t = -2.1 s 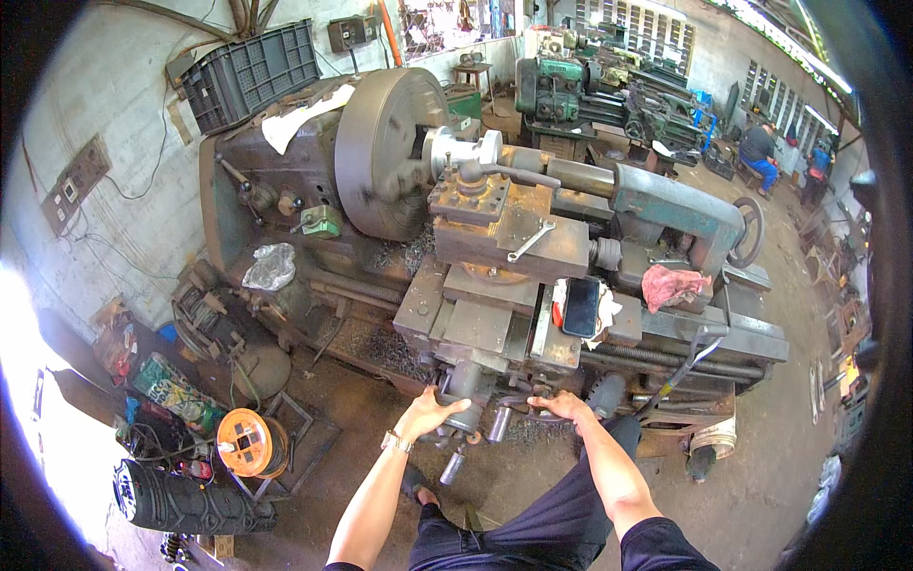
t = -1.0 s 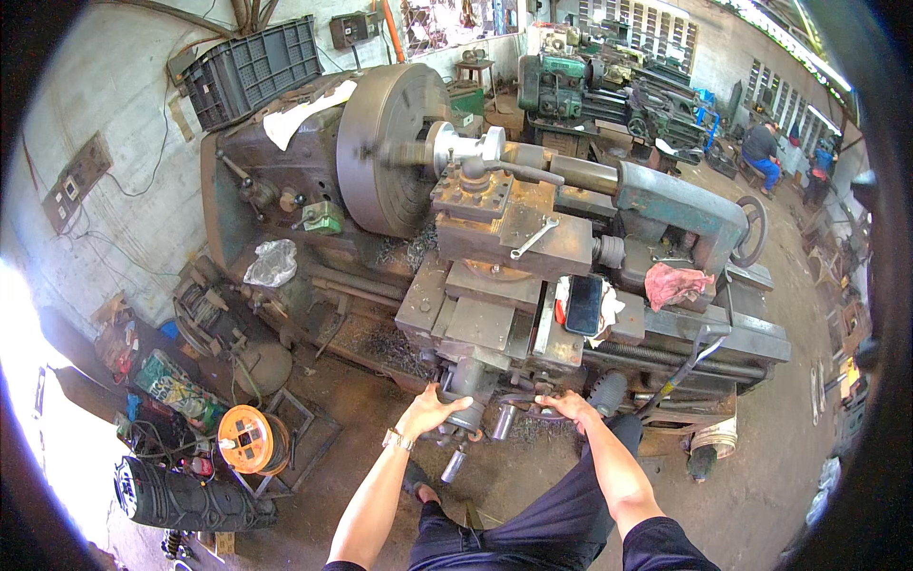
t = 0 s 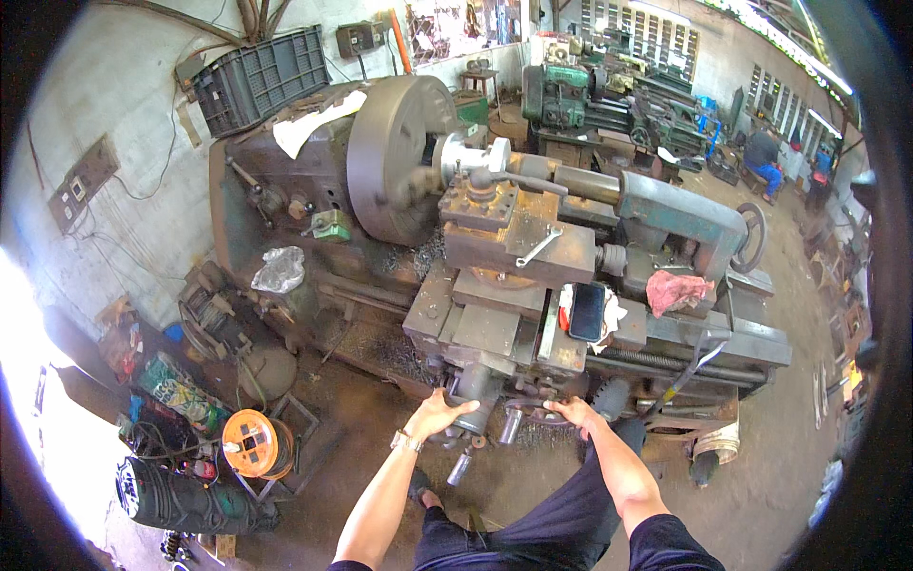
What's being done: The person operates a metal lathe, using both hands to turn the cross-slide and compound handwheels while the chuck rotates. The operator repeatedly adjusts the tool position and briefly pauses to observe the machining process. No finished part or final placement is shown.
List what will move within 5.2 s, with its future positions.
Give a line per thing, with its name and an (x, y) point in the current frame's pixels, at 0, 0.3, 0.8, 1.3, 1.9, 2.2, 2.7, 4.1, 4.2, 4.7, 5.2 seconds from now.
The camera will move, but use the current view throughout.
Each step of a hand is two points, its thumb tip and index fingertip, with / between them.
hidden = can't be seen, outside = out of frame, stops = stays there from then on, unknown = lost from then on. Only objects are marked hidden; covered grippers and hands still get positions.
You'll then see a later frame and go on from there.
right hand: (544, 404)/(557, 410) (526, 405)/(548, 401) (523, 408)/(540, 405) (525, 407)/(544, 408) (532, 406)/(545, 411) (532, 409)/(544, 411) (534, 409)/(546, 408) (539, 410)/(560, 408) stops

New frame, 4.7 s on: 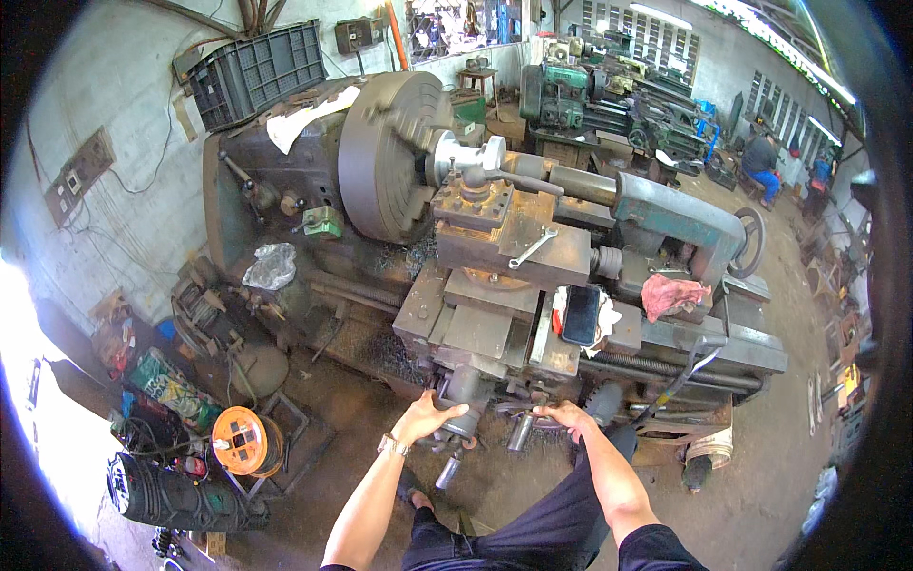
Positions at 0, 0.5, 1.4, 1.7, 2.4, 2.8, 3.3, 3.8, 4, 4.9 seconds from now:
right hand: (534, 411)/(551, 419) (536, 411)/(548, 415) (511, 404)/(529, 400) (513, 409)/(533, 403) (516, 406)/(534, 409) (519, 408)/(543, 421) (522, 408)/(544, 423) (525, 409)/(547, 425) stops

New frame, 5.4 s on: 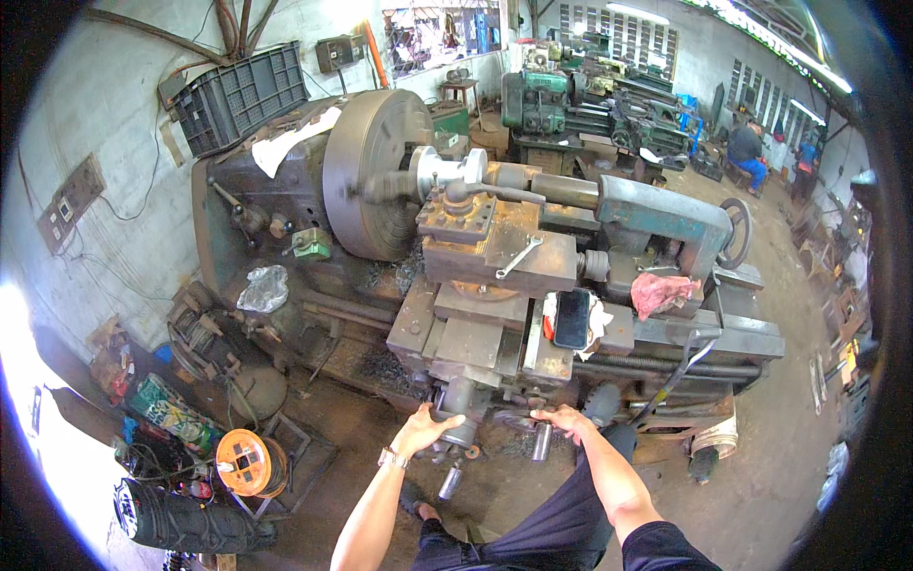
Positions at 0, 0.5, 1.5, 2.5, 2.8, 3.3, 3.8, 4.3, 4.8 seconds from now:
right hand: (531, 415)/(549, 426) (533, 415)/(547, 424) (507, 414)/(531, 407) (511, 414)/(534, 416) (512, 416)/(535, 420) (513, 416)/(535, 411) (515, 416)/(538, 418) (522, 417)/(532, 427) (528, 415)/(538, 426)

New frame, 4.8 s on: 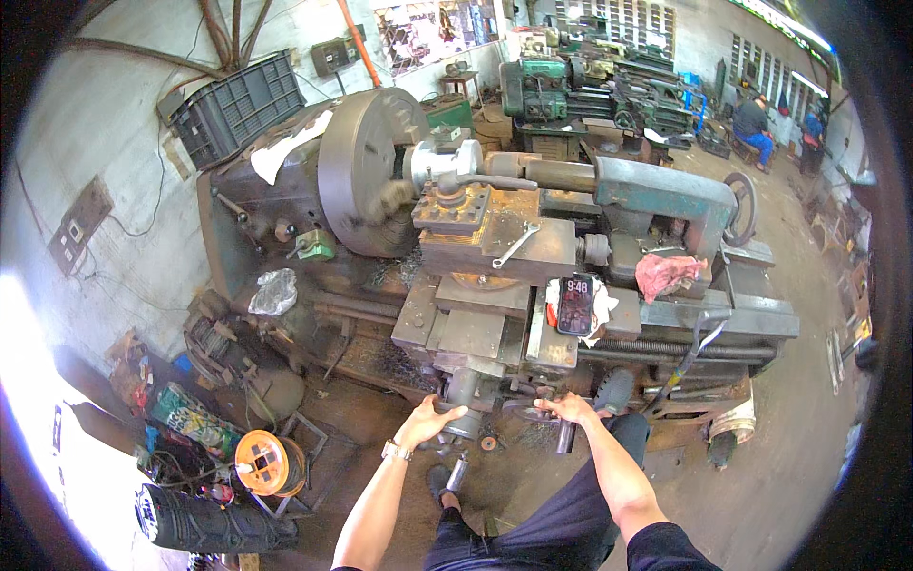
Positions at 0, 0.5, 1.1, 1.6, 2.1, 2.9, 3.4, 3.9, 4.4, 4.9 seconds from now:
cross-slide dial with crank handle: (459, 423) (462, 424) (464, 424) (467, 420) (475, 411) (472, 411) (472, 408) (475, 406) (465, 423) (462, 424)
left hand: (465, 412)/(431, 397) (468, 412)/(431, 398) (469, 411)/(430, 396) (476, 408)/(443, 398) (483, 399)/(452, 394) (484, 396)/(451, 390) (484, 396)/(454, 389) (486, 395)/(455, 390) (473, 413)/(436, 399) (468, 414)/(431, 399)
right hand: (536, 405)/(549, 415) (541, 404)/(554, 414) (543, 402)/(553, 413) (523, 402)/(541, 391) (527, 393)/(555, 404) (513, 399)/(533, 405) (447, 422)/(470, 425) (481, 412)/(499, 418) (537, 407)/(559, 418) (538, 410)/(548, 416)

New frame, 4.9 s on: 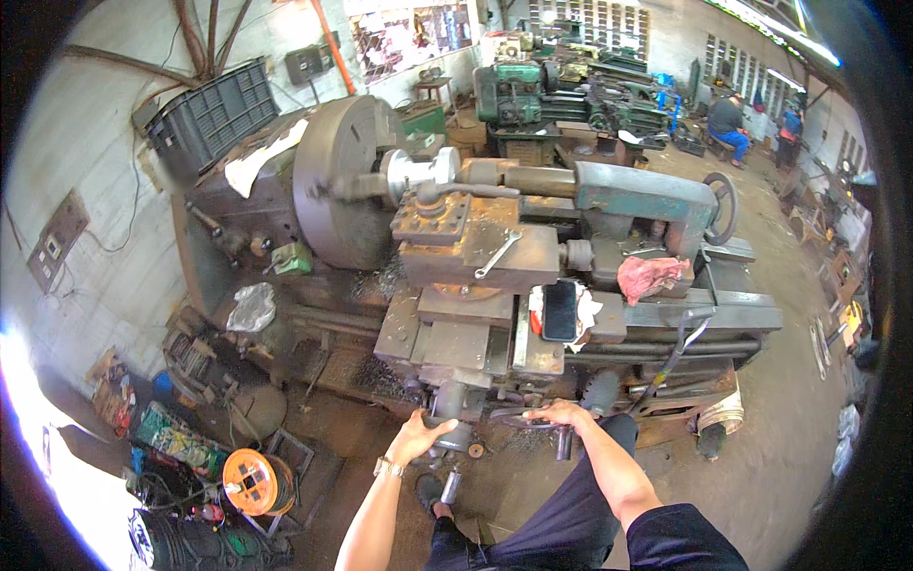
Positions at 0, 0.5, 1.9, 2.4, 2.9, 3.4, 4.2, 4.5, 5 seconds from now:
cross-slide dial with crank handle: (451, 435) (450, 436) (427, 432) (436, 431) stops
left hand: (457, 425)/(417, 411) (457, 424)/(420, 413) (431, 421)/(409, 409) (442, 420)/(419, 408) (450, 420)/(436, 417) (445, 421)/(425, 411) (444, 423)/(419, 410) stops
right hand: (526, 417)/(536, 422) (528, 415)/(543, 423) (518, 417)/(528, 423) (520, 416)/(527, 420) (496, 408)/(518, 412) (501, 413)/(525, 413) stops

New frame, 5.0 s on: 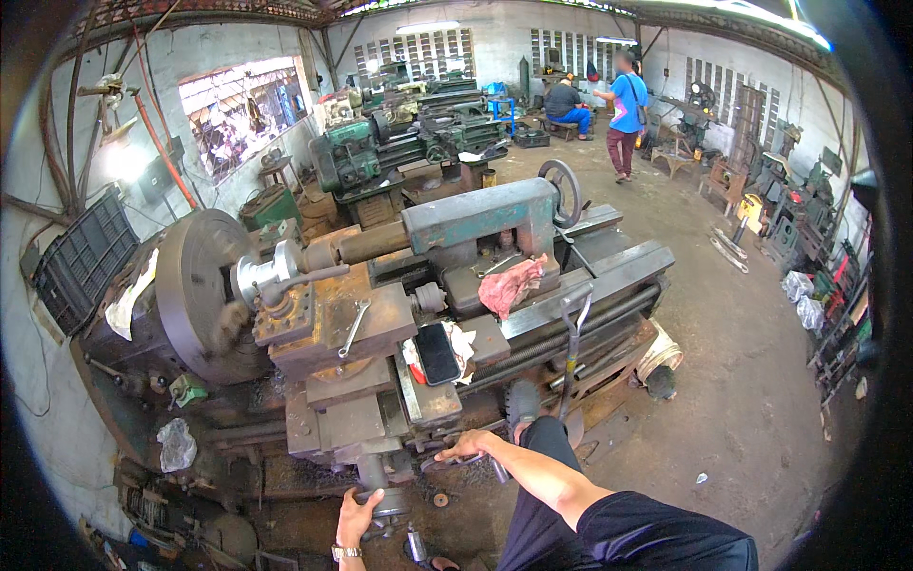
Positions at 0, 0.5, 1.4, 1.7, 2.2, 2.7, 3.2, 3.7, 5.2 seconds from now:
right hand: (435, 462)/(458, 453) (438, 459)/(462, 459) (443, 458)/(462, 461) (448, 457)/(471, 459) (451, 455)/(466, 456) (453, 454)/(470, 457) (455, 453)/(474, 455) (449, 457)/(463, 457) (436, 462)/(453, 449)

